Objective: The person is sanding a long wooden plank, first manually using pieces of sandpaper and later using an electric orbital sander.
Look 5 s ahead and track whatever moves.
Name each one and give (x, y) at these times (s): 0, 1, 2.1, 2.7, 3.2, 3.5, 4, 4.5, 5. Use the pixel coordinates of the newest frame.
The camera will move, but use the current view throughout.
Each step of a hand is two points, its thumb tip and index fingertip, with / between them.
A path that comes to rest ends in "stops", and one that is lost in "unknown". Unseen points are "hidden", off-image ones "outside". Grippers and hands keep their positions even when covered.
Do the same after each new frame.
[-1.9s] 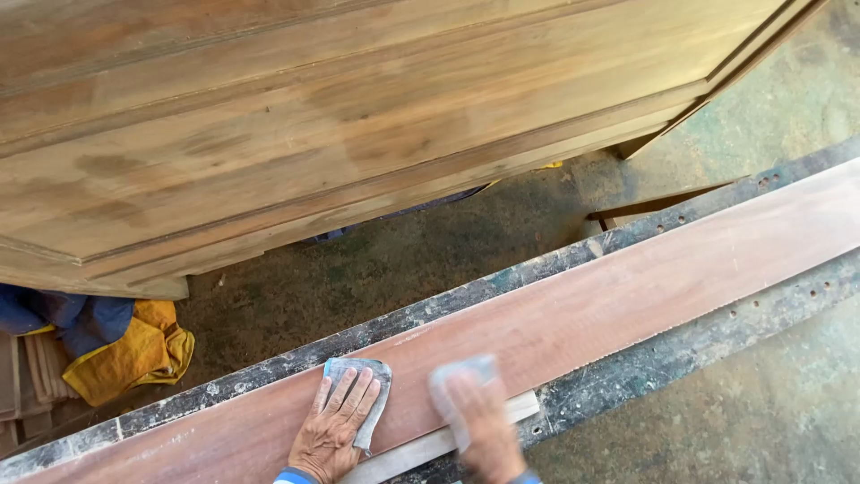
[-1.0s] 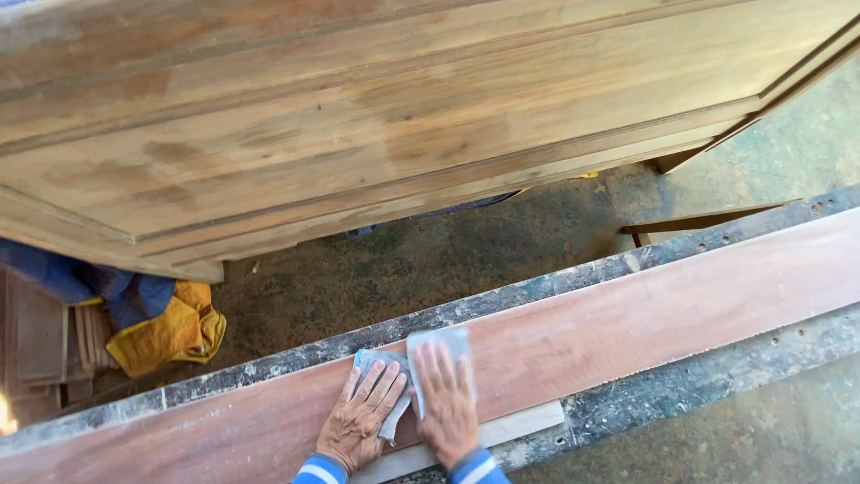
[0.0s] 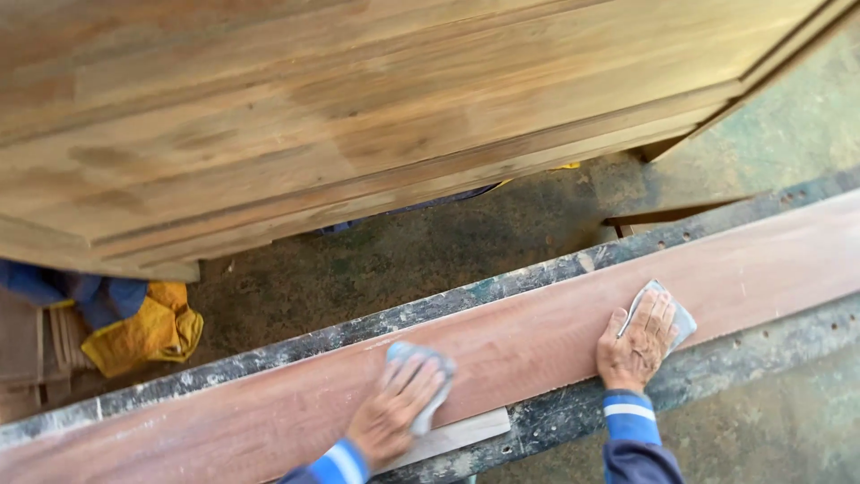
folded grey sandpaper with blue corner: (422, 379) (408, 418) (431, 410) (427, 364) (327, 388) (532, 333) (482, 358) (369, 388) (396, 394)
folded pale grey sandpaper: (661, 316) (664, 314) (663, 311) (658, 314) (657, 313) (654, 311) (656, 311) (486, 401) (658, 312)
left hand: (421, 408)/(440, 373) (405, 442)/(431, 411) (431, 436)/(455, 401) (439, 386)/(450, 345) (361, 402)/(356, 363) (532, 366)/(539, 322) (476, 393)/(499, 358) (378, 431)/(400, 397) (396, 425)/(418, 400)
right hand: (617, 312)/(653, 291) (621, 307)/(657, 288) (620, 305)/(656, 286) (616, 306)/(652, 288) (616, 304)/(651, 287) (613, 304)/(649, 287) (614, 304)/(651, 285) (459, 421)/(472, 383) (621, 307)/(647, 286)

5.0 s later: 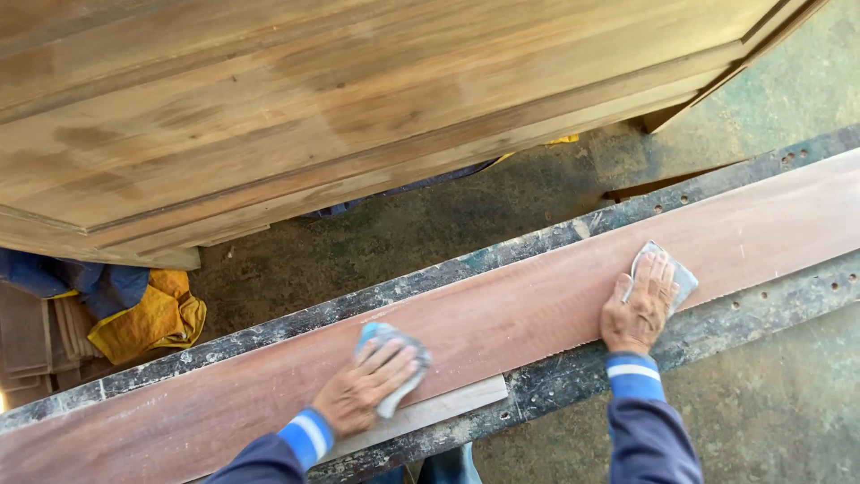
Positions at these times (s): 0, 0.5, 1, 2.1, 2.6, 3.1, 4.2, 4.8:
folded grey sandpaper with blue corner: (395, 363) (425, 385) (459, 371) (419, 324) (363, 329) (352, 339) (499, 296) (470, 324)
folded pale grey sandpaper: (661, 278) (660, 275) (659, 272) (658, 276) (639, 280) (581, 276) (638, 269) (643, 270)
left hand: (396, 393)/(417, 368) (413, 417)/(443, 387) (445, 403)/(476, 374) (431, 355)/(442, 321) (369, 352)/(385, 321) (370, 353)/(379, 324) (496, 322)/(517, 292) (464, 354)/(485, 320)
right hand: (624, 275)/(650, 253) (620, 274)/(646, 252) (619, 272)/(646, 249) (617, 275)/(645, 252) (603, 274)/(619, 258) (551, 287)/(564, 254) (600, 279)/(620, 251) (606, 278)/(627, 250)

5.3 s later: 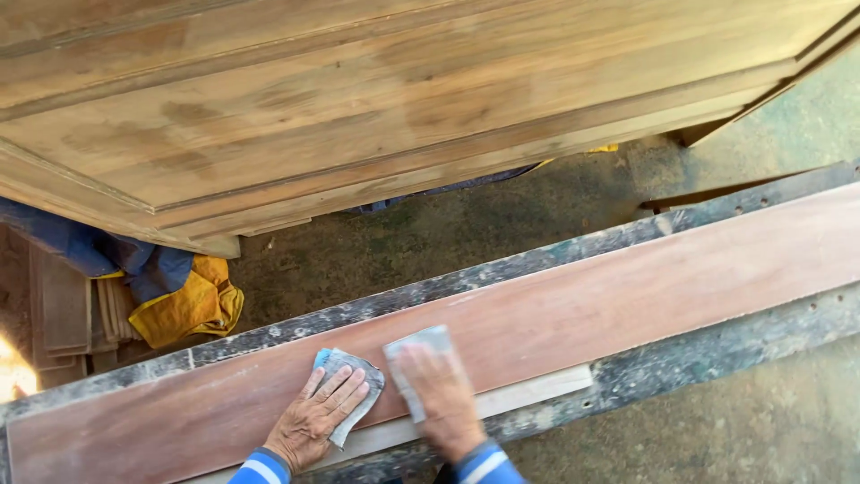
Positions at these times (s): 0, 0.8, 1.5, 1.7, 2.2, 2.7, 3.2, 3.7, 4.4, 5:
folded grey sandpaper with blue corner: (349, 387) (444, 354) (511, 356) (412, 407) (480, 376) (513, 320) (491, 303) (407, 323) (435, 320) (478, 320)
folded pale grey sandpaper: (423, 366) (572, 369) (566, 381) (574, 382) (574, 384) (570, 382) (569, 382) (568, 380) (541, 366) (600, 349)
left hand: (344, 424)/(364, 387) (441, 379)/(465, 353) (496, 384)/(528, 359) (401, 436)/(431, 410) (460, 395)/(497, 372) (505, 347)/(532, 317) (491, 335)/(511, 300) (412, 354)/(425, 319) (424, 349)/(452, 321) (482, 344)/(500, 316)
right hand: (419, 390)/(406, 351) (534, 368)/(552, 341) (538, 384)/(560, 365) (542, 384)/(565, 365) (544, 385)/(568, 368) (538, 385)/(561, 365) (535, 384)/(557, 365) (533, 383)/(557, 365) (510, 377)/(529, 350) (566, 353)/(587, 330)

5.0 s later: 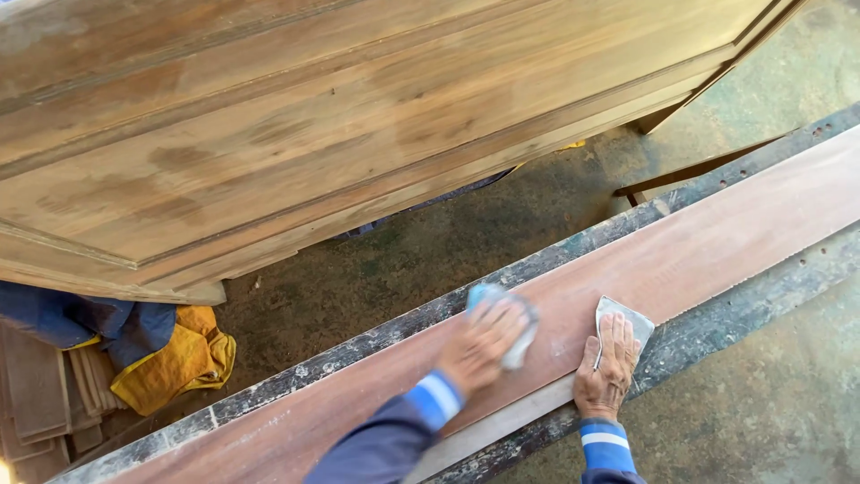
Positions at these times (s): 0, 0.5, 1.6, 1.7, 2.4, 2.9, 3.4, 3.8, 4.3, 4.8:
folded grey sandpaper with blue corner: (503, 320) (327, 397) (168, 483) (177, 469) (248, 408) (342, 370) (494, 302) (562, 262) (336, 389) (335, 398)
folded pale grey sandpaper: (622, 331) (625, 318) (500, 313) (520, 317) (518, 319) (606, 300) (617, 296) stops
left hand: (510, 344)/(524, 313) (340, 434)/(342, 383) outside/(185, 466) outside/(194, 452) (271, 435)/(260, 385) (353, 403)/(351, 353) (494, 331)/(507, 287) (566, 287)/(575, 248) (349, 421)/(349, 368) (330, 425)/(349, 387)
right hand: (590, 339)/(606, 315) (590, 332)/(606, 309) (479, 326)/(489, 296) (491, 326)/(510, 300) (486, 331)/(506, 306) (575, 313)/(594, 289) (586, 307)/(606, 284) stops

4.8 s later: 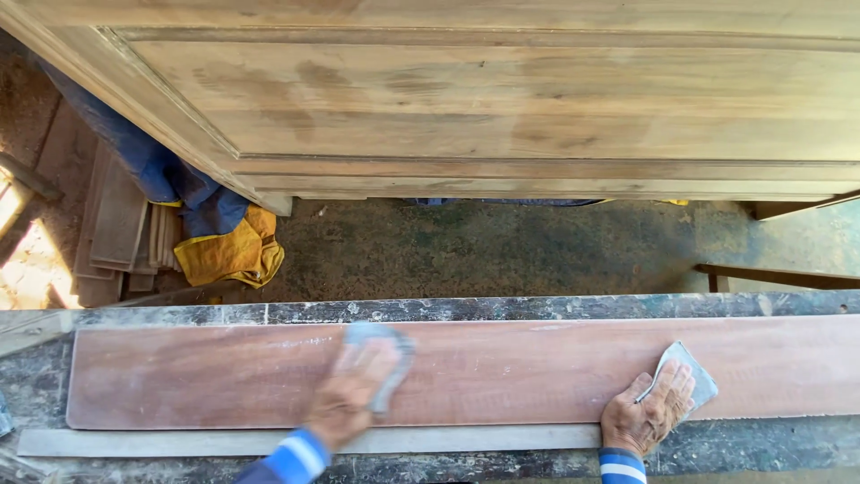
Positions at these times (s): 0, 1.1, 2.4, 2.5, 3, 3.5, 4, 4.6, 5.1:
folded grey sandpaper with blue corner: (379, 359) (589, 368) (499, 420) (555, 411) (560, 420) (564, 422) (604, 412) (565, 422) (625, 409)
folded pale grey sandpaper: (684, 378) (687, 385) (705, 386) (706, 387) (707, 387) (729, 415) outside outside (727, 429)
left hand: (366, 381)/(395, 354) (569, 395)/(601, 374) (474, 441)/(514, 424) (537, 433)/(573, 415) (535, 435)/(577, 422) (535, 442)/(576, 430) (576, 428)/(622, 416) (539, 427)/(592, 425) (602, 435)/(645, 415)
right hand: (644, 374)/(674, 362) (647, 381)/(678, 365) (671, 388)/(694, 369) (671, 389)/(695, 369) (674, 392)/(695, 370) (711, 420)/(729, 401) outside outside (707, 436)/(731, 411)

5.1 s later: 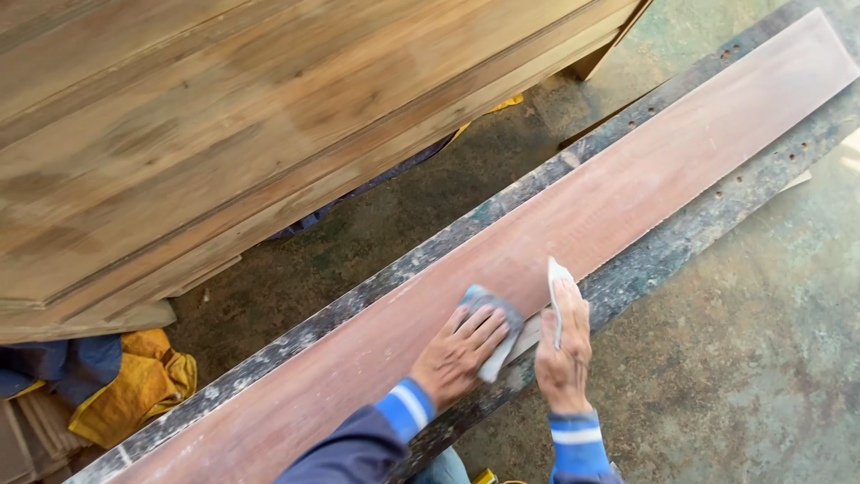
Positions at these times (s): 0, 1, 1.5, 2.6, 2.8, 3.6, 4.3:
folded grey sandpaper with blue corner: (490, 327) (320, 453) (400, 410) outside (242, 465) (152, 473) outside
folded pale grey sandpaper: (560, 296) (446, 385) (465, 348) (519, 314) (408, 360) (333, 413) (318, 421)
left hand: (484, 361)/(505, 322) (314, 479)/(333, 450) (393, 443)/(412, 408) outside outside/(247, 450) outside/(158, 458) outside
right hand: (548, 312)/(558, 278) (425, 400)/(430, 371) (443, 368)/(449, 339) (494, 338)/(506, 314) (385, 391)/(391, 356) (311, 436)/(322, 404) (302, 447)/(310, 414)

